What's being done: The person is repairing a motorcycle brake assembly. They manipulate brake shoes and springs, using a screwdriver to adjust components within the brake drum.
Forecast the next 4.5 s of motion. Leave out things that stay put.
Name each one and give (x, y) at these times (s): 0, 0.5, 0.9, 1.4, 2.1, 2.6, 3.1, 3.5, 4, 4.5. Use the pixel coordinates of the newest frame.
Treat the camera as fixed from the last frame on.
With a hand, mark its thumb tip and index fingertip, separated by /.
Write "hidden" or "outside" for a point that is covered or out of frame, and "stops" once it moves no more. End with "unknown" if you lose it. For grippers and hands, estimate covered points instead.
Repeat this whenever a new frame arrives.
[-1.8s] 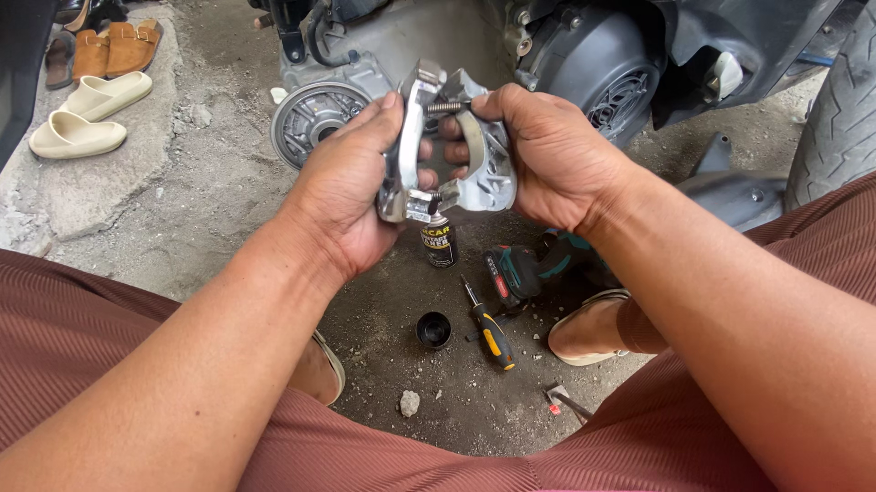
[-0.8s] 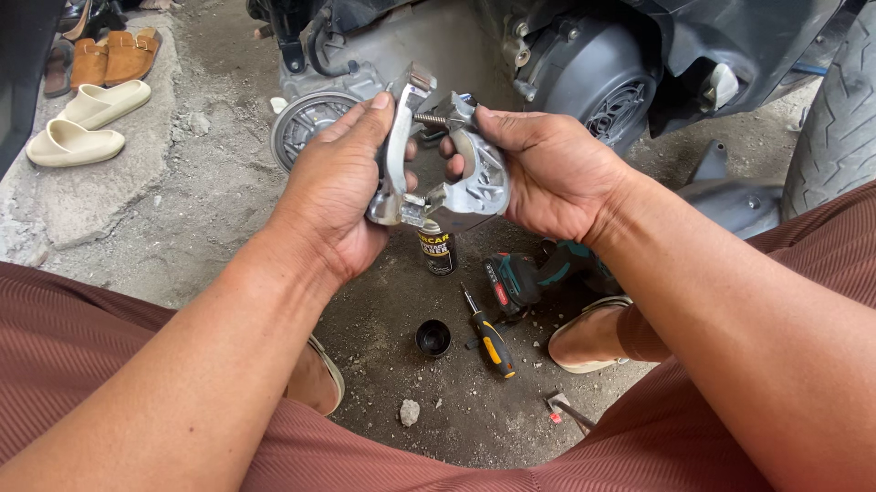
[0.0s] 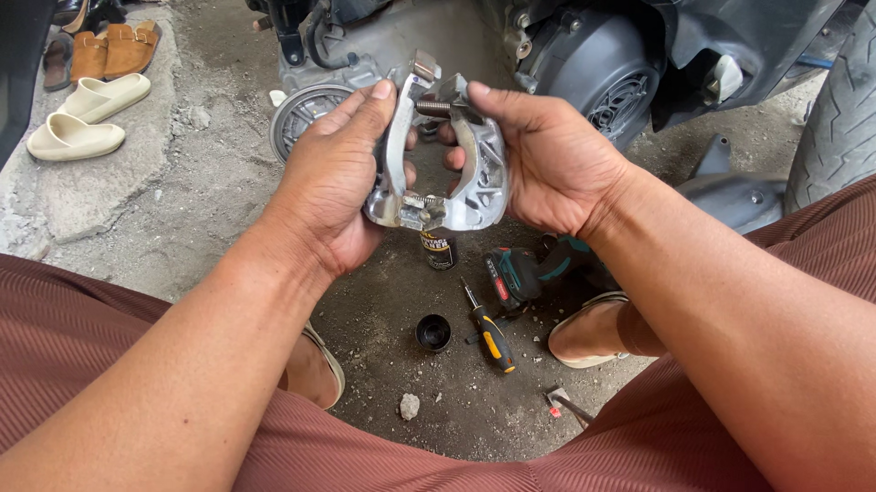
left hand: (384, 84)/(414, 93) (389, 99)/(415, 108) (390, 98)/(416, 107) (389, 92)/(416, 98) (390, 92)/(422, 95) (396, 93)/(427, 94) (395, 100)/(420, 96) (388, 99)/(411, 95) (391, 95)/(412, 91) (394, 92)/(418, 93)
right hand: (478, 86)/(449, 111) (480, 79)/(441, 88) (468, 102)/(440, 86) (471, 98)/(432, 78) (478, 94)/(443, 93) (488, 84)/(444, 110) (487, 87)/(442, 95) (486, 92)/(437, 110) (474, 94)/(438, 120) (469, 112)/(430, 106)

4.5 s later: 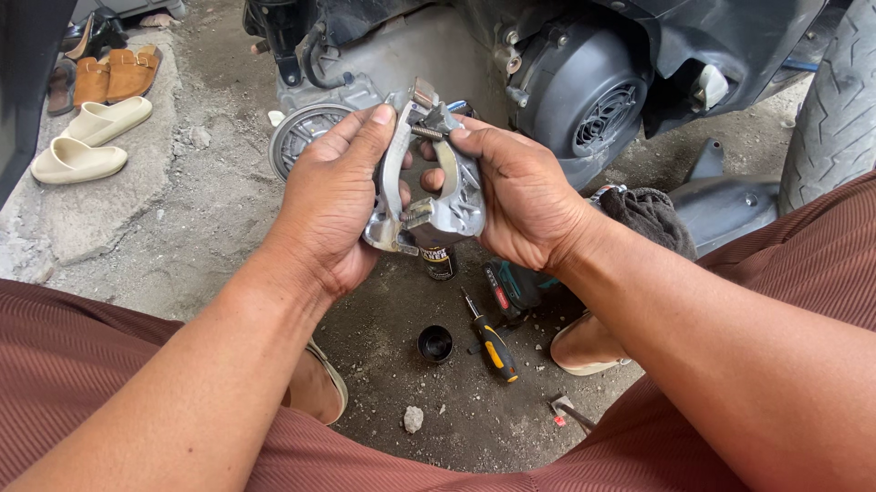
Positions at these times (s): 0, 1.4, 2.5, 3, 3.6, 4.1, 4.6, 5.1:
silver brake shoe pair with springs: (424, 169) (421, 165) (423, 185) (418, 201) (415, 218) (449, 246) (453, 225) (462, 223)
left hand: (384, 110)/(408, 110) (385, 85)/(413, 78) (382, 122)/(384, 119) (380, 141)/(383, 140) (382, 153)/(388, 163) (447, 202)/(450, 194) (441, 165)/(432, 130) (445, 166)/(441, 138)
right hand: (458, 127)/(420, 123) (463, 122)/(419, 91) (450, 144)/(427, 115) (438, 160)/(415, 135) (437, 180)/(410, 152) (458, 188)/(423, 154) (467, 161)/(436, 128) (469, 148)/(449, 133)

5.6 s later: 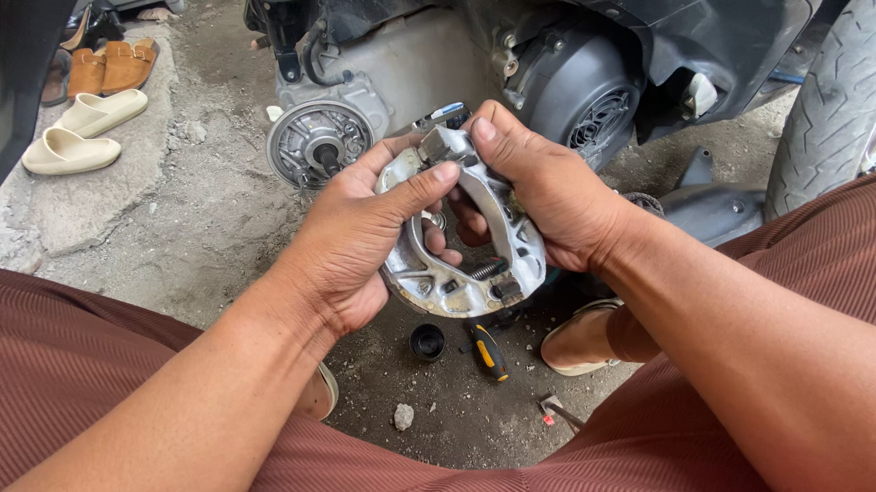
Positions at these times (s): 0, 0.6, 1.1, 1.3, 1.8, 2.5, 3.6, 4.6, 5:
silver brake shoe pair with springs: (460, 225) (455, 228) (449, 223) (442, 211) (440, 217) (464, 241) (429, 208) (438, 192) (444, 182)
left hand: (447, 171)/(442, 139) (444, 178)/(437, 143) (428, 172)/(423, 148) (424, 159)/(418, 133) (424, 163)/(417, 141) (424, 158)/(445, 190) (372, 183)/(405, 181) (413, 183)/(440, 176) (428, 183)/(421, 126)
right hand: (480, 120)/(467, 153) (465, 130)/(460, 146) (457, 171)/(430, 135) (458, 158)/(433, 141) (447, 160)/(445, 154) (445, 188)/(441, 187) (406, 211)/(406, 219) (431, 191)/(426, 192) (440, 170)/(431, 183)

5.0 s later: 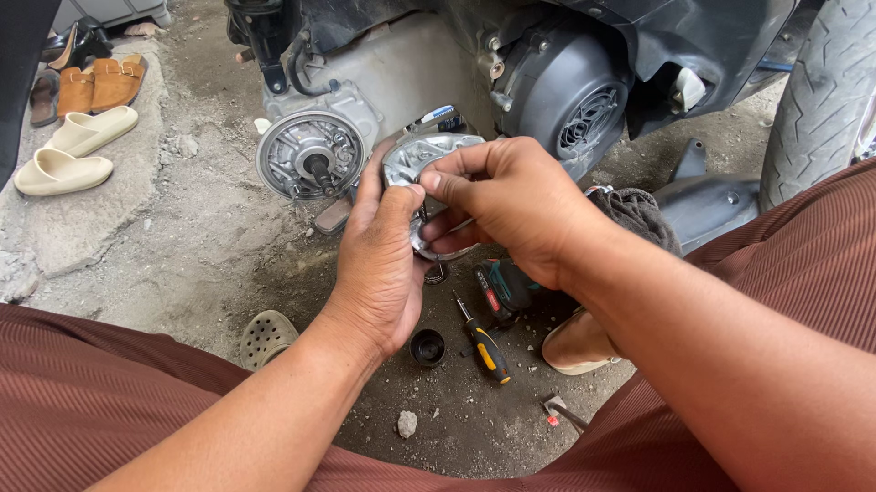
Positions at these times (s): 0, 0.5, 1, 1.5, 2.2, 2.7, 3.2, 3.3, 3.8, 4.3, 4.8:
silver brake shoe pair with springs: (431, 189) (431, 185) (436, 164) (431, 151) (430, 188) (429, 181) (426, 164) (419, 156) (421, 151) (427, 158) (432, 154)
left hand: (414, 191)/(406, 133) (400, 169)/(399, 133) (437, 172)/(410, 129) (412, 165)/(388, 122) (403, 185)/(395, 127) (399, 191)/(390, 122) (391, 189)/(378, 100) (391, 189)/(374, 93) (387, 186)/(376, 89) (392, 191)/(387, 97) (406, 196)/(394, 102)
right hand: (426, 177)/(418, 190) (421, 177)/(417, 188) (434, 164)/(436, 173) (416, 155)/(426, 162) (428, 195)/(430, 191) (422, 197)/(424, 198) (411, 193)/(411, 181) (410, 188)/(412, 181) (412, 188)/(406, 182) (416, 191)/(418, 183) (421, 188)/(435, 178)

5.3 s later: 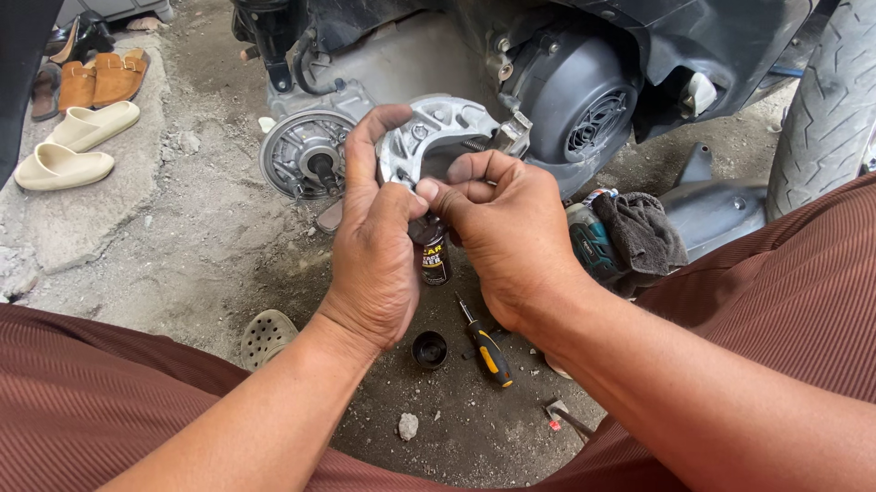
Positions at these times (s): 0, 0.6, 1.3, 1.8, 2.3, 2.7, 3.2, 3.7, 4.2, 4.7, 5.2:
silver brake shoe pair with springs: (441, 150) (442, 149) (450, 146) (447, 166) (457, 174) (448, 166) (444, 154) (439, 159) (438, 170) (442, 173) (445, 181)
left hand: (418, 193)/(408, 106) (416, 193)/(405, 102) (443, 184)/(414, 108) (447, 200)/(417, 124) (453, 225)/(424, 124) (450, 216)/(411, 121) (458, 219)/(401, 107) (453, 219)/(401, 112) (449, 228)/(398, 122) (453, 217)/(407, 129) (455, 222)/(418, 131)
right hand: (425, 185)/(442, 174) (427, 182)/(429, 178) (435, 176)/(444, 171) (433, 186)/(441, 191) (439, 195)/(445, 192) (431, 190)/(436, 201) (433, 180)/(440, 180) (430, 191)/(436, 193) (443, 201)/(436, 207) (453, 199)/(472, 172) (450, 210)/(484, 184)

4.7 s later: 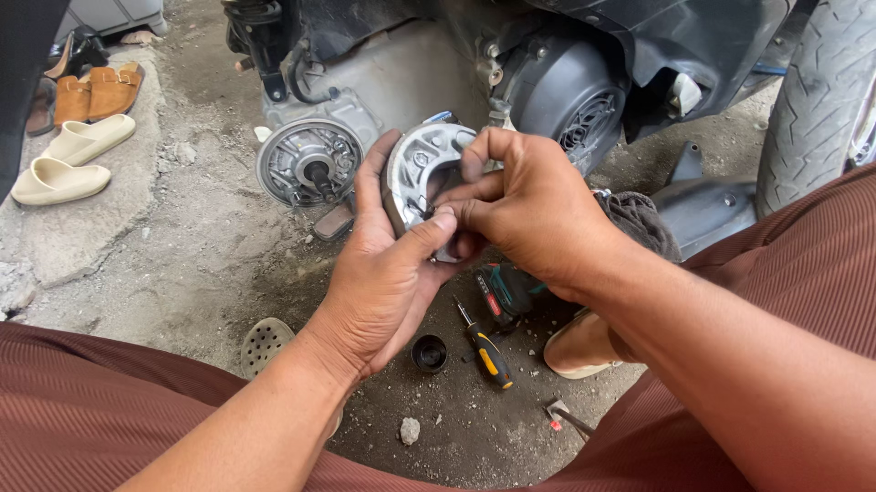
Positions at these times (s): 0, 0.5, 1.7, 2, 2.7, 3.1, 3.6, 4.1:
silver brake shoe pair with springs: (435, 178) (438, 185) (439, 160) (442, 162) (439, 168) (440, 170) (436, 160) (431, 162)
left hand: (447, 221)/(400, 135) (449, 225)/(411, 137) (420, 200)/(392, 109) (412, 208)/(397, 119) (401, 207)/(397, 126) (412, 217)/(400, 129) (405, 205)/(392, 121) (401, 214)/(386, 128)
right hand: (447, 203)/(465, 176) (444, 214)/(477, 188) (434, 195)/(462, 190) (422, 199)/(429, 189) (419, 206)/(417, 206) (425, 202)/(425, 203) (425, 187)/(455, 186) (414, 192)/(423, 195)

